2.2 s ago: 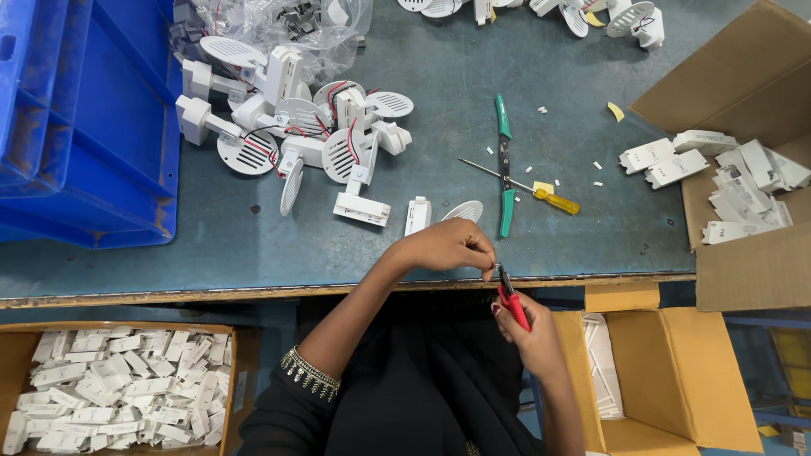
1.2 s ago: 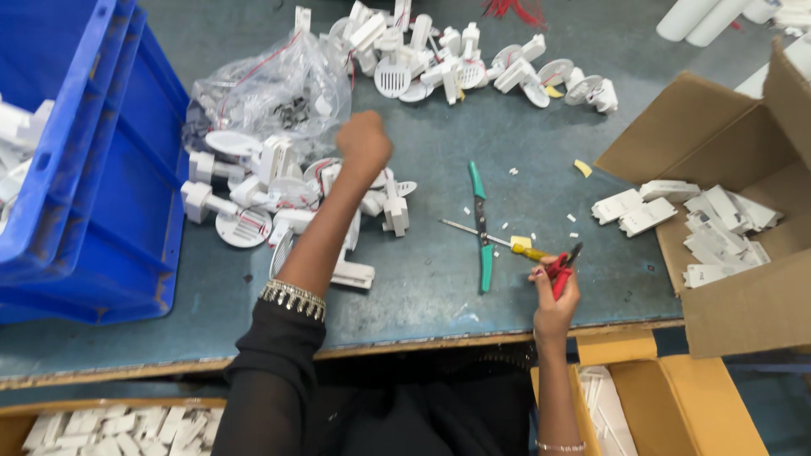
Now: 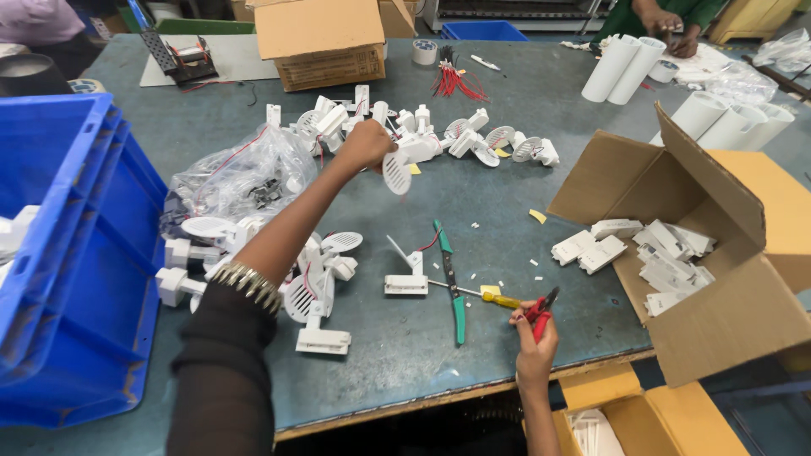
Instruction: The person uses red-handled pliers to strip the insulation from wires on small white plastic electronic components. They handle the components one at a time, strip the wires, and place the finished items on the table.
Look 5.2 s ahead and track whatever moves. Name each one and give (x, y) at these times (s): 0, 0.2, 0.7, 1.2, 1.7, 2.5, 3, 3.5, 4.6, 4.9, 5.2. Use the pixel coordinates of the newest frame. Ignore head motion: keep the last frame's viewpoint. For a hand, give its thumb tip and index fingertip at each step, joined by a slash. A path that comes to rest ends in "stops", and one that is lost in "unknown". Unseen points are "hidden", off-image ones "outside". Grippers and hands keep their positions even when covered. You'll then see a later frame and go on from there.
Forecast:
red-handled pliers: (541, 313) (544, 314) (490, 370) (477, 396) (456, 413) (451, 388) (441, 383) (435, 374) (503, 345) (512, 351) (506, 366)
white plastic component with slotted disc and wires: (407, 160) (430, 215) (411, 395) (431, 373) (424, 362) (411, 373) (394, 372) (392, 364) (416, 362) (425, 365) (426, 369)
left hand: (394, 147)/(387, 153) (399, 203)/(402, 212) (380, 375)/(382, 389) (379, 357)/(405, 375) (396, 362)/(403, 358) (381, 368)/(372, 352) (355, 360)/(359, 354) (359, 349)/(361, 333) (453, 356)/(464, 354) (465, 367)/(470, 361) (463, 367)/(466, 359)
right hand: (521, 316)/(523, 306) (520, 312)/(524, 304) (450, 395)/(453, 359) (466, 384)/(450, 367) (447, 389)/(431, 374) (428, 392)/(428, 377) (416, 394)/(414, 379) (412, 384)/(409, 374) (475, 359)/(482, 337) (482, 367)/(488, 344) (479, 372)/(481, 349)

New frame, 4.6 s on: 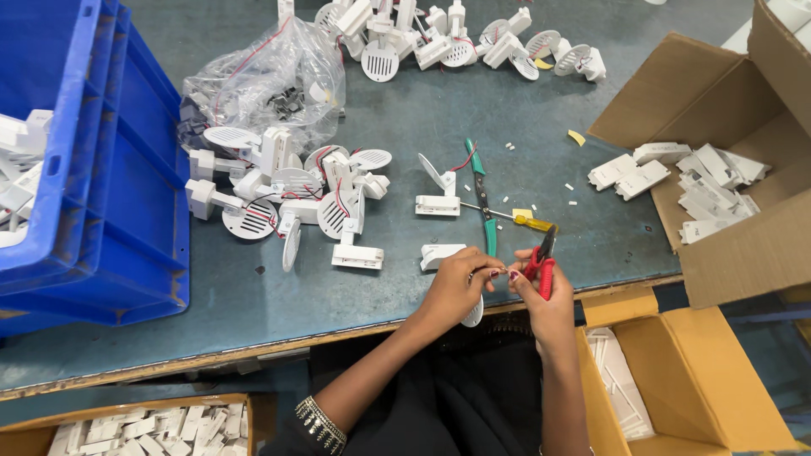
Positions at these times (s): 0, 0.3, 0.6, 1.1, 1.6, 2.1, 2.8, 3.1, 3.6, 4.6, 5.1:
red-handled pliers: (542, 261) (550, 267) (544, 281) (537, 273) (544, 278) (546, 272) (543, 269) (541, 269) (514, 317) (516, 325) (518, 323)
left hand: (492, 270)/(503, 269) (502, 281)/(507, 276) (499, 281)/(502, 275) (495, 289)/(500, 287) (497, 287)/(500, 285) (494, 286)/(493, 286) (493, 286)/(499, 283) (495, 287)/(499, 286) stops
right hand: (513, 274)/(520, 253) (519, 281)/(525, 261) (516, 286)/(519, 265) (515, 284)/(512, 270) (523, 287)/(523, 268) (513, 285)/(521, 271) (513, 284)/(519, 265) (513, 282)/(517, 265) (501, 332)/(494, 318) (506, 335)/(496, 330) (505, 329)/(508, 344)

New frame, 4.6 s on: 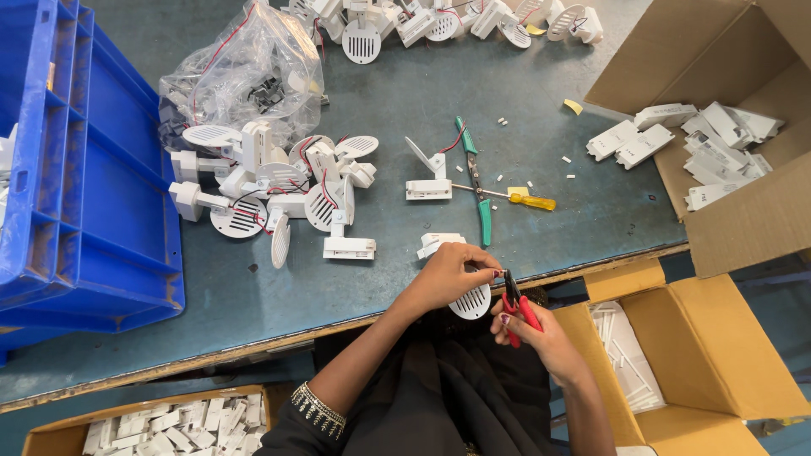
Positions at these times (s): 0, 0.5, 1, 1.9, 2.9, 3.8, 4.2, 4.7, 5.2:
red-handled pliers: (516, 305) (518, 303) (564, 257) (570, 200) (572, 202) (580, 212) (497, 253) (470, 227) (453, 221)
white plastic component with slotted disc and wires: (455, 270) (455, 270) (447, 268) (381, 182) stops
white plastic component with slotted disc and wires: (323, 8) (323, 8) (323, 8) (323, 8) (331, 1) (431, 250) (454, 280) (445, 283) (430, 286)
left hand: (492, 274)/(499, 271) (493, 274)/(499, 272) (480, 257)/(487, 257) (367, 92)/(354, 88) (333, 26)/(327, 23) (407, 186)/(410, 168) (430, 231)/(419, 218) (437, 245)/(435, 241) (430, 243)/(429, 242)
right hand: (505, 317)/(495, 312) (505, 310)/(508, 325) (544, 264)/(541, 261) (549, 204)/(549, 194) (553, 206)/(551, 195) (555, 214)/(558, 201) (473, 263)/(475, 250) (457, 239)/(456, 223) (434, 235)/(435, 221)

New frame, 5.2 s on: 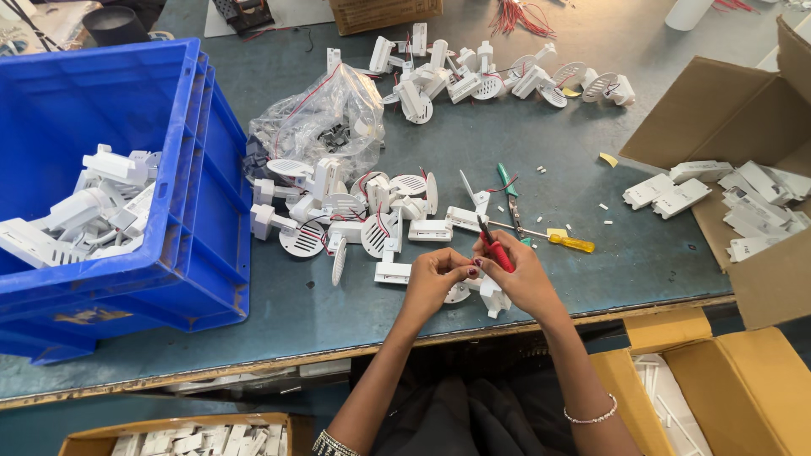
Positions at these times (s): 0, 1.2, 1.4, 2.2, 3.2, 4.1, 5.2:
red-handled pliers: (495, 250) (494, 247) (492, 247) (496, 245) (515, 274) (510, 274) (524, 252)
right hand: (478, 261)/(479, 249) (481, 264)/(477, 251) (481, 265)/(478, 255) (481, 260)/(479, 249) (512, 293)/(506, 287) (511, 294)/(505, 294) (517, 273)/(514, 274)

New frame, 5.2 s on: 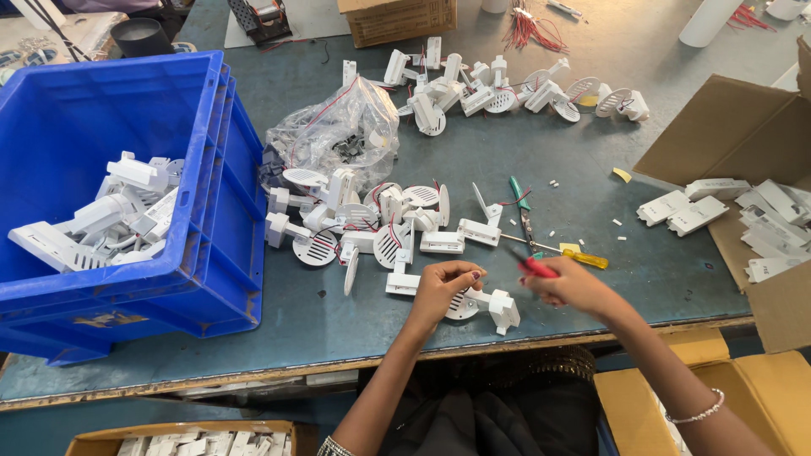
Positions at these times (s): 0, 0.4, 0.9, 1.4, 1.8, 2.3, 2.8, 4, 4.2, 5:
red-handled pliers: (533, 265) (596, 241) (591, 254) (594, 254) (598, 249) (602, 257) (554, 311) (564, 306) stops
white plastic component with slotted disc and wires: (488, 305) (479, 275) (455, 257) stops
white plastic component with slotted disc and wires: hidden hidden hidden (437, 102) (429, 92) (516, 225) (484, 300) (468, 297) stops
left hand: (475, 276)/(482, 275) (462, 234)/(469, 233) (433, 193)/(430, 187) (447, 110)/(416, 86) (438, 86)/(417, 79) (504, 227)/(506, 206) (476, 327)/(484, 303) (524, 309)/(525, 303) (524, 308)/(525, 305) (527, 308)/(531, 307)
right hand: (526, 286)/(523, 286) (577, 247)/(575, 239) (576, 254)/(576, 245) (580, 254)/(580, 245) (582, 248)/(581, 240) (585, 254)/(585, 247) (538, 314)/(536, 310) (546, 309)/(541, 310) stops

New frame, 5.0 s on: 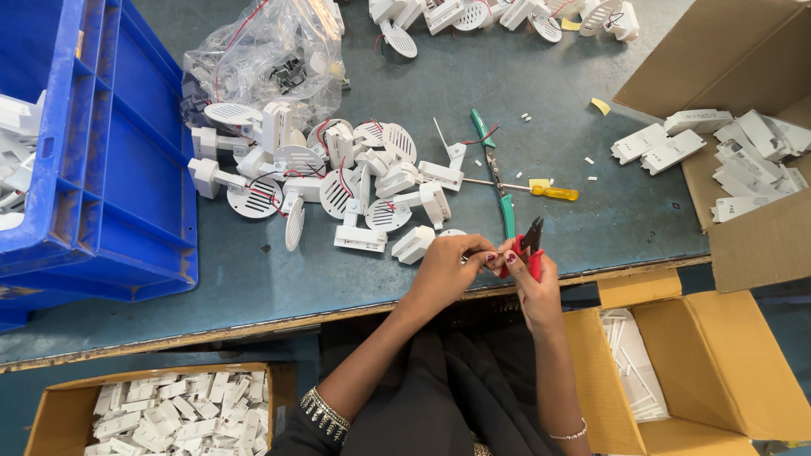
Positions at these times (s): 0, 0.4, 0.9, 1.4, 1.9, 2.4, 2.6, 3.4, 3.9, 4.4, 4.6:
red-handled pliers: (528, 250) (518, 265) (538, 252) (541, 246) (510, 292) (509, 289) (510, 290) (551, 274) (605, 212) stops
white plastic component with slotted disc and wires: (427, 244) (426, 243) (428, 241) (429, 242) (429, 242) (429, 241) (430, 242) (429, 243) (497, 205) (420, 129) (407, 137)
left hand: (488, 255)/(494, 253) (489, 249)/(492, 247) (489, 253)/(493, 248) (491, 253)/(494, 250) (492, 256)/(493, 253) (491, 256)/(492, 253) (492, 257)/(493, 254) (492, 256)/(493, 254) (485, 138)/(493, 145) (422, 79)/(427, 91) (373, 102)/(386, 114)
right hand: (508, 256)/(502, 254) (496, 268)/(498, 262) (508, 254)/(510, 249) (512, 251)/(513, 243) (498, 304)/(490, 297) (498, 300)/(487, 297) (499, 297)/(490, 300) (537, 276)/(530, 280) (587, 209)/(588, 201) (583, 210)/(584, 200) (580, 209)/(581, 200)

